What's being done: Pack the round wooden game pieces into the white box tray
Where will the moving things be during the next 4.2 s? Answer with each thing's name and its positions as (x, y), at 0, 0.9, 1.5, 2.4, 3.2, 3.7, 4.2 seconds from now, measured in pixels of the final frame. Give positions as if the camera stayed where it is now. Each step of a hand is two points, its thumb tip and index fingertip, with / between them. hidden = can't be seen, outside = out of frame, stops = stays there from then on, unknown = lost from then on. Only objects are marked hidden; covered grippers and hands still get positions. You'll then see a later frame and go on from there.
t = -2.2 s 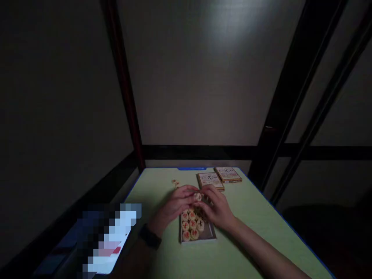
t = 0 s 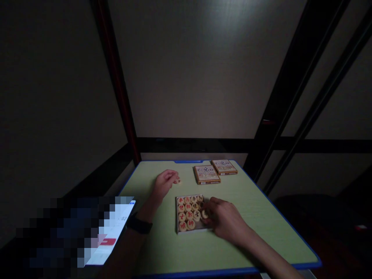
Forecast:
round wooden game piece: hidden (177, 179) (186, 181) (204, 190) (205, 222) stops
round wooden game piece: hidden (173, 183) (176, 185) (192, 186) (192, 187) (195, 194) (203, 212)
left hand: (180, 173)/(177, 174) (173, 185)/(175, 183) (179, 187)/(182, 183) (196, 194)/(195, 184) (196, 194)/(196, 185) (200, 202)/(197, 192) (194, 197)/(193, 187)
right hand: (209, 219)/(205, 213) (180, 184)/(179, 183) (186, 182)/(187, 182) (203, 191)/(199, 190) (208, 235)/(203, 230) (200, 201)/(190, 197) (205, 220)/(198, 218)

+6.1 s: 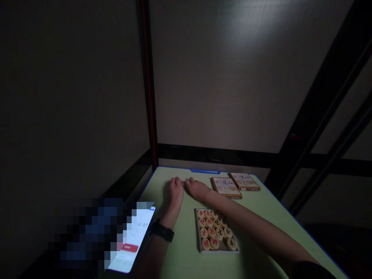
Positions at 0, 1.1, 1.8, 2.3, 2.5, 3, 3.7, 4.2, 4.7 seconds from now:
round wooden game piece: (186, 184) (214, 188) (229, 225) (228, 223) (229, 233) (225, 243) stops
round wooden game piece: hidden hidden hidden (208, 195) (206, 194) (211, 196) (213, 197) (215, 204) hidden
right hand: (190, 188)/(187, 186) (211, 188)/(212, 193) (228, 230)/(220, 224) (227, 230)/(220, 223) (224, 243)/(225, 232) (220, 260)/(218, 240) (222, 261)/(223, 246) (220, 211)/(214, 200) (222, 219)/(213, 213)

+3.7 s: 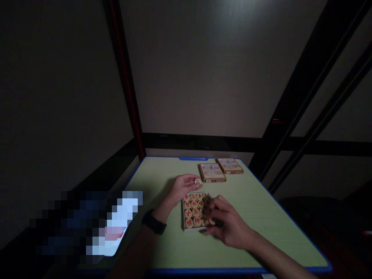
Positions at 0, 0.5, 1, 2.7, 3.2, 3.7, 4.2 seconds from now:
white box tray: (198, 212) (198, 212) (198, 212) (201, 211) (206, 209) (199, 212) (202, 214)
printed orange-edged box lid: (230, 165) (230, 165) (230, 165) hidden (230, 162) (201, 198) (203, 206)
left hand: (204, 187)/(199, 179) (205, 195)/(202, 185) (204, 202)/(201, 192) (196, 241)/(198, 195) (202, 240)/(201, 194) (190, 229)/(190, 184) (185, 230)/(192, 193)
right hand: (203, 236)/(205, 223) (203, 193)/(198, 184) (204, 200)/(196, 195) unknown

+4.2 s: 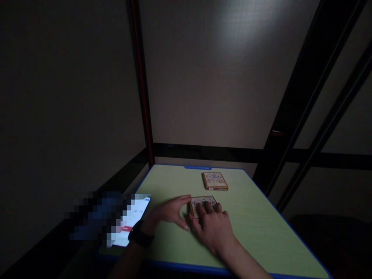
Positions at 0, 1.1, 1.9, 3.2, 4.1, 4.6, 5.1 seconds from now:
white box tray: (203, 219) (204, 221) (210, 197) hidden hidden hidden hidden
printed orange-edged box lid: (204, 209) (204, 214) (211, 192) (211, 189) (211, 189) (210, 189) (209, 192)
closed printed game box: (214, 181) (214, 181) (214, 181) (210, 204) (211, 206) stops
left hand: (188, 231)/(195, 199) (194, 224)/(192, 206) (201, 195)/(196, 190) (203, 195)/(197, 179) (201, 213)/(198, 180) (200, 215)/(200, 181) (198, 214)/(200, 183)
right hand: (192, 215)/(198, 208) (218, 215)/(218, 218) (219, 194)/(217, 190) (219, 190)/(216, 181) (221, 212)/(211, 181) stops

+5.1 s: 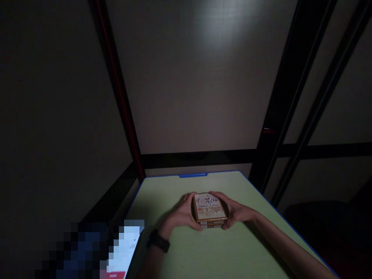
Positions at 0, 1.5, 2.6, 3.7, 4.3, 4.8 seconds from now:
left hand: (200, 233)/(197, 194) (196, 210)/(197, 199) (205, 221)/(200, 198) (203, 227)/(199, 201) (199, 231)/(200, 201) unknown
right hand: (226, 231)/(209, 193) (219, 206)/(214, 199) (222, 205)/(217, 201) (225, 207)/(217, 201) (225, 228)/(213, 202) (227, 229)/(216, 191)

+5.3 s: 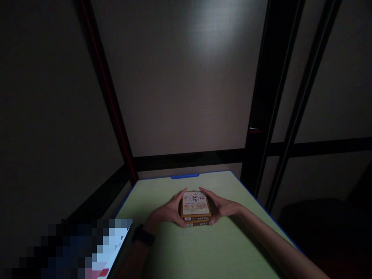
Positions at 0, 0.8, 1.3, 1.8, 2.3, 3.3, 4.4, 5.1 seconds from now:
printed orange-edged box lid: (195, 204) (196, 210) (197, 211) (197, 210) (196, 209) (198, 210) (197, 209) (196, 211)
closed printed game box: (196, 222) (199, 229) (199, 230) (199, 229) (199, 228) (200, 229) (200, 228) (199, 232)
left hand: (184, 229)/(185, 188) (186, 242)/(183, 194) (185, 239)/(182, 195) (183, 228)/(175, 202) (181, 217)/(183, 206) unknown
right hand: (213, 227)/(199, 188) (215, 239)/(199, 194) (215, 236)/(198, 191) (215, 222)/(213, 203) (204, 202)/(205, 209) (205, 205)/(206, 215) (207, 205)/(208, 211) (201, 227)/(191, 190)

